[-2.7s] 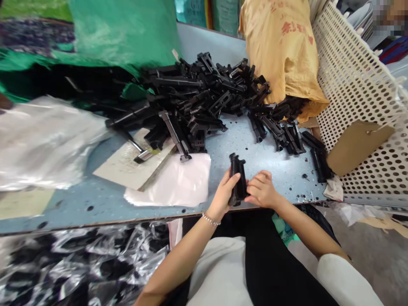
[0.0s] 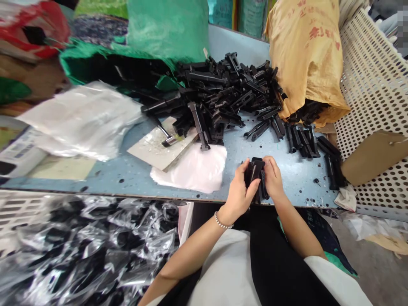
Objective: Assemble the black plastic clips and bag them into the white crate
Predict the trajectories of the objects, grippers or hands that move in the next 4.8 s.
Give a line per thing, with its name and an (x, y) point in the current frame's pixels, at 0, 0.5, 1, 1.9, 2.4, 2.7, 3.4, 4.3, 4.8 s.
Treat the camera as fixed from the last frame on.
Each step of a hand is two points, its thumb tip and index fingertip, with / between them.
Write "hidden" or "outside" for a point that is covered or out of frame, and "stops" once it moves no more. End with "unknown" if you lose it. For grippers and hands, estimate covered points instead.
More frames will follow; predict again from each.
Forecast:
black plastic clip: (262, 179) (262, 179) (262, 179) (262, 179) hidden hidden hidden (272, 183) (283, 185)
black plastic clip: (255, 177) (229, 172) (245, 179) hidden hidden hidden hidden (254, 180) (254, 180)
black plastic clip: (278, 127) (278, 127) (283, 142) (238, 182) (244, 199) (243, 193) (242, 186) (243, 176) (245, 176)
left hand: (257, 179)/(246, 160) (232, 164)/(225, 158) (245, 167)/(242, 154) (240, 170)/(244, 177) (250, 178)/(251, 189) (248, 177)/(249, 187) (245, 174)/(247, 180) (240, 169)/(236, 160) (244, 170)/(237, 154)
right hand: (268, 160)/(262, 167) (261, 157)/(260, 161) (289, 149)/(280, 151) (254, 178)/(251, 171) (252, 181)/(255, 175) (256, 173)/(256, 176) (254, 169)/(253, 181) (271, 185)/(277, 170) (249, 138)/(247, 134)

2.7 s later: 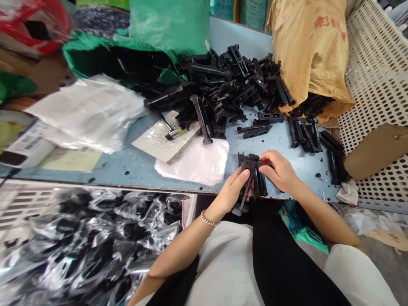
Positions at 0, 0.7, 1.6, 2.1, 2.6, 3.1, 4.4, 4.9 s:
black plastic clip: hidden hidden (274, 177) (285, 179) stops
black plastic clip: (247, 183) (245, 177) (246, 170) stops
black plastic clip: (254, 131) (254, 131) (254, 131) (254, 127) (251, 163) (236, 163) (226, 175) (223, 175)
left hand: (251, 169)/(252, 179) (248, 165)/(250, 172) (243, 163)/(238, 154) (246, 163)/(239, 148) (254, 163)/(255, 156) (240, 159)/(238, 149) (206, 160)/(206, 161) (206, 185)/(217, 169)
right hand: (258, 165)/(259, 168) (257, 161)/(256, 174) (273, 179)/(279, 165) (251, 132)/(249, 128) (259, 156)/(259, 150) (243, 186)/(244, 187) (238, 178)/(225, 190) (230, 176)/(222, 190)

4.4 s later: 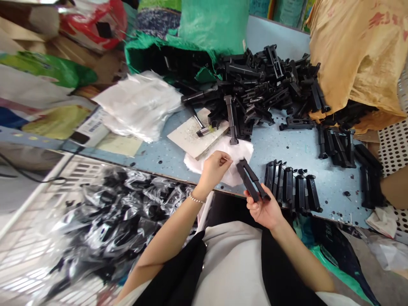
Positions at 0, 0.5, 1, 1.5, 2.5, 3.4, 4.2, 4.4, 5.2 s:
black plastic clip: (271, 177) (271, 177) (271, 177) (275, 160) (250, 182) (270, 197) hidden hidden hidden
black plastic clip: (252, 180) (249, 180) (166, 210) hidden hidden hidden hidden hidden hidden
small clear plastic bag: (231, 163) (237, 167) (172, 196) hidden hidden hidden hidden hidden hidden
small clear plastic bag: hidden hidden hidden hidden (229, 161) (272, 169) hidden hidden hidden
left hand: (231, 161)/(230, 162) (232, 187)/(247, 175) (170, 223)/(177, 216) unknown
right hand: (261, 184)/(247, 194) (253, 181)/(244, 194) (251, 213)/(234, 201) (285, 154)/(276, 148) (258, 183)/(247, 193) (280, 201)/(261, 217) (255, 222)/(245, 198) (281, 187)/(273, 179) (278, 190)/(282, 176)

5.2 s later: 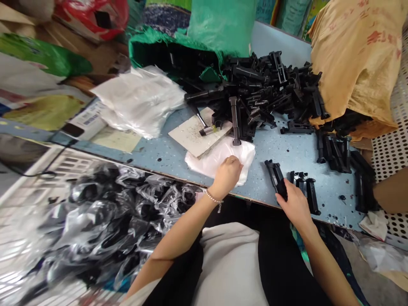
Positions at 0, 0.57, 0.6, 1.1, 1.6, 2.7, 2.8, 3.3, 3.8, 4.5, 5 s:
black plastic clip: (300, 187) (300, 187) (300, 187) (300, 187) (296, 191) (257, 181) (255, 182) (252, 181) (253, 176) (218, 203) hidden
black plastic clip: (277, 179) (254, 181) (254, 181) (223, 190) hidden hidden hidden hidden hidden hidden hidden
small clear plastic bag: (235, 162) (235, 158) (235, 159) (224, 179) hidden hidden hidden hidden hidden hidden hidden
small clear plastic bag: hidden hidden hidden hidden hidden (234, 162) (235, 161) (236, 160) (236, 160) (221, 185) hidden
left hand: (241, 166)/(242, 168) (232, 167)/(242, 161) (234, 170)/(245, 162) (217, 219)/(227, 204) unknown
right hand: (279, 192)/(282, 178) (262, 187)/(249, 191) (262, 186)/(248, 191) (241, 226)/(234, 199) (290, 201)/(303, 190) (266, 186)/(249, 191) (262, 185)/(247, 189) (259, 183)/(246, 186) (262, 177)/(248, 181) (247, 224)/(239, 201) (267, 202)/(263, 194)

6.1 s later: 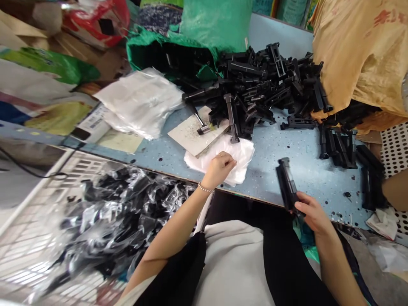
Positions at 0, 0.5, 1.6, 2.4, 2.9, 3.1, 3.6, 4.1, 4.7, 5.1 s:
black plastic clip: (288, 184) (258, 180) hidden hidden hidden hidden hidden hidden hidden hidden
black plastic clip: (231, 118) (231, 118) (231, 118) (233, 110) (281, 180) (288, 194) (293, 182) (300, 193) (316, 190) (316, 190)
black plastic clip: hidden hidden hidden hidden (276, 141) (276, 141) (276, 141) (269, 146) (292, 189) (279, 172)
left hand: (234, 162)/(231, 169) (220, 164)/(229, 167) (183, 214)/(186, 209) (218, 190)/(223, 185) (274, 174)/(271, 155) (292, 184)/(290, 174) (293, 171)/(290, 176) (293, 182)/(295, 172) (286, 171)/(285, 176) (273, 162)/(266, 156)
right hand: (291, 202)/(285, 196) (267, 187)/(255, 190) (249, 211)/(243, 198) (233, 129)/(239, 130) (291, 168)/(290, 160) (293, 176)/(291, 172) (290, 205)/(285, 199) (276, 148)/(270, 141) (287, 165)/(287, 165) (271, 191)/(273, 194)

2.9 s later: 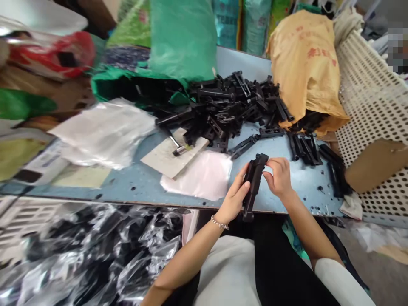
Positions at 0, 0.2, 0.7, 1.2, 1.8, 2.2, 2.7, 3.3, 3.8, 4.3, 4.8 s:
black plastic clip: (254, 187) (263, 199) (266, 187) (279, 196) (279, 190) stops
black plastic clip: (244, 146) (244, 146) (244, 146) (245, 157) (260, 193) (249, 180) (262, 185) stops
black plastic clip: (270, 133) (270, 133) (270, 133) (270, 133) (270, 133) (270, 133) (267, 129) (257, 198) (243, 184) (234, 181) (252, 185)
black plastic clip: hidden hidden hidden hidden (294, 148) (294, 148) (294, 148) (294, 148) (294, 148) (294, 148) (271, 152)
left hand: (249, 183)/(246, 165) (265, 189)/(266, 180) (265, 176)/(267, 182) (273, 187)/(274, 177) (258, 178)/(261, 183) (248, 172)/(243, 167) (254, 177)/(248, 162) (263, 185)/(266, 186) (242, 171)/(250, 176) (237, 176)/(233, 168) (252, 176)/(242, 158)
right hand: (264, 174)/(263, 167) (269, 181)/(268, 178) (269, 209)/(266, 204) (253, 158)/(247, 152) (260, 172)/(262, 172) (250, 199)/(253, 201) (268, 134)/(268, 124) (263, 172)/(265, 171) (253, 207)/(254, 203) (278, 160)/(278, 162) (276, 174)/(275, 171)

